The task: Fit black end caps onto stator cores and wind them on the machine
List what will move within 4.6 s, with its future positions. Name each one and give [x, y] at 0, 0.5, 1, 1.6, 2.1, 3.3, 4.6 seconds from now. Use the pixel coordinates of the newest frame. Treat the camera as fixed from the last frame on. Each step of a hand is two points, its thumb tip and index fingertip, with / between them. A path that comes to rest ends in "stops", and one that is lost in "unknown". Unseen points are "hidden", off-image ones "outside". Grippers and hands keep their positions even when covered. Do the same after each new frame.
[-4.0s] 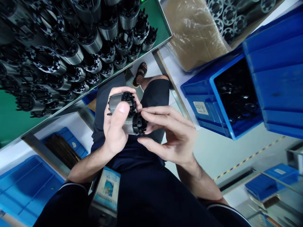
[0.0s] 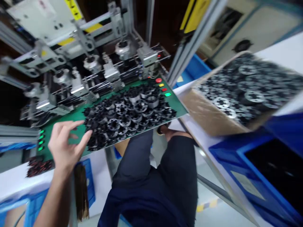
pair of metal stator cores: hidden hidden hidden [253, 100] [166, 177] [149, 167] [152, 165]
black plastic end cap: hidden hidden hidden hidden [178, 172] [153, 160] [157, 157]
black plastic end cap: hidden hidden hidden hidden [189, 200] [193, 182] [159, 177]
left hand: [90, 130]/[83, 123] [257, 87]/[253, 79] unknown

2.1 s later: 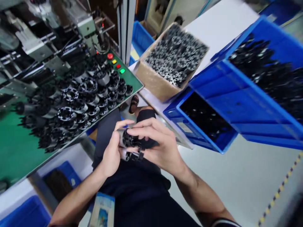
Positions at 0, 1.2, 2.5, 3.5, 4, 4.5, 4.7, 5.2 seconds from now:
pair of metal stator cores: [124, 145] [109, 143] [110, 140] [118, 135] [124, 141] [130, 146] [132, 147] [127, 147]
black plastic end cap: [131, 137] [112, 136] [114, 131] [110, 128] hidden hidden hidden hidden
black plastic end cap: [139, 153] [146, 140] [118, 147] hidden hidden hidden hidden hidden
left hand: [116, 127]/[131, 126] [109, 133]/[117, 129] [96, 121]/[119, 124] [114, 129]/[106, 123] unknown
right hand: [126, 151]/[126, 133] [140, 140]/[130, 134] [121, 159]/[119, 145] [120, 154]/[124, 139] [169, 121]/[163, 118] [196, 110]/[185, 107] [196, 111]/[186, 109] [204, 114]/[202, 105]

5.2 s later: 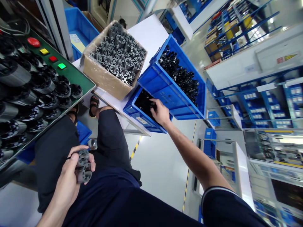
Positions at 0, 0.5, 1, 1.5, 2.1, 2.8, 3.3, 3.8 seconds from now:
pair of metal stator cores: [83, 166] [91, 165] [79, 173] [66, 171] [65, 167] [61, 173] [63, 165] [50, 186]
black plastic end cap: hidden [103, 158] [88, 165] [72, 160] [64, 157] [63, 161] [59, 156] hidden
black plastic end cap: hidden [117, 161] [103, 169] [111, 158] [81, 170] [76, 174] [69, 173] hidden
left hand: [81, 150]/[88, 150] [73, 152]/[95, 145] [73, 170]/[92, 148] [67, 162]/[76, 151] [29, 157]/[65, 146] [38, 158]/[70, 149] [29, 153]/[58, 145] [74, 192]/[54, 174]
right hand: [152, 108]/[149, 101] [107, 155]/[100, 150] [93, 160]/[87, 161] [100, 154]/[89, 150] [92, 164]/[77, 161] [83, 186]/[77, 173] [87, 197]/[67, 170] [90, 162]/[77, 139]

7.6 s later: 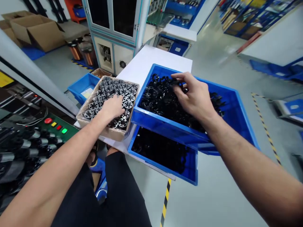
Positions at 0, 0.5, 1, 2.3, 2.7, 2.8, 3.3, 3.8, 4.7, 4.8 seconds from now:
pair of metal stator cores: hidden [102, 127] outside outside outside outside outside outside outside outside
black plastic end cap: hidden [180, 81] [158, 140] outside outside outside outside outside hidden hidden
left hand: [124, 111]/[123, 102] [104, 118]/[106, 121] outside outside outside outside outside outside unknown
right hand: [176, 89]/[171, 78] [176, 86]/[173, 75] [147, 136]/[148, 123] outside outside outside outside outside [146, 148]/[141, 141] [148, 146]/[143, 137]

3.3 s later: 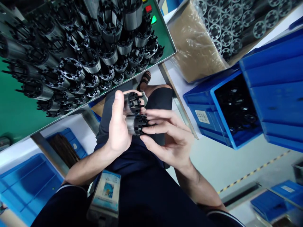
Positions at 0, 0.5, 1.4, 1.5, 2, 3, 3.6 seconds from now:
pair of metal stator cores: [130, 114] [135, 112] [137, 126] [137, 127] [139, 126] [152, 128] [149, 128]
black plastic end cap: [140, 124] [144, 116] hidden hidden hidden hidden hidden
left hand: [119, 80]/[138, 97] [125, 91]/[134, 96] unknown
right hand: [139, 136]/[141, 130] [133, 134]/[140, 116] [226, 94]/[221, 85] [219, 95]/[219, 84] [221, 99]/[217, 95] [166, 127]/[164, 120] [164, 122]/[166, 108]

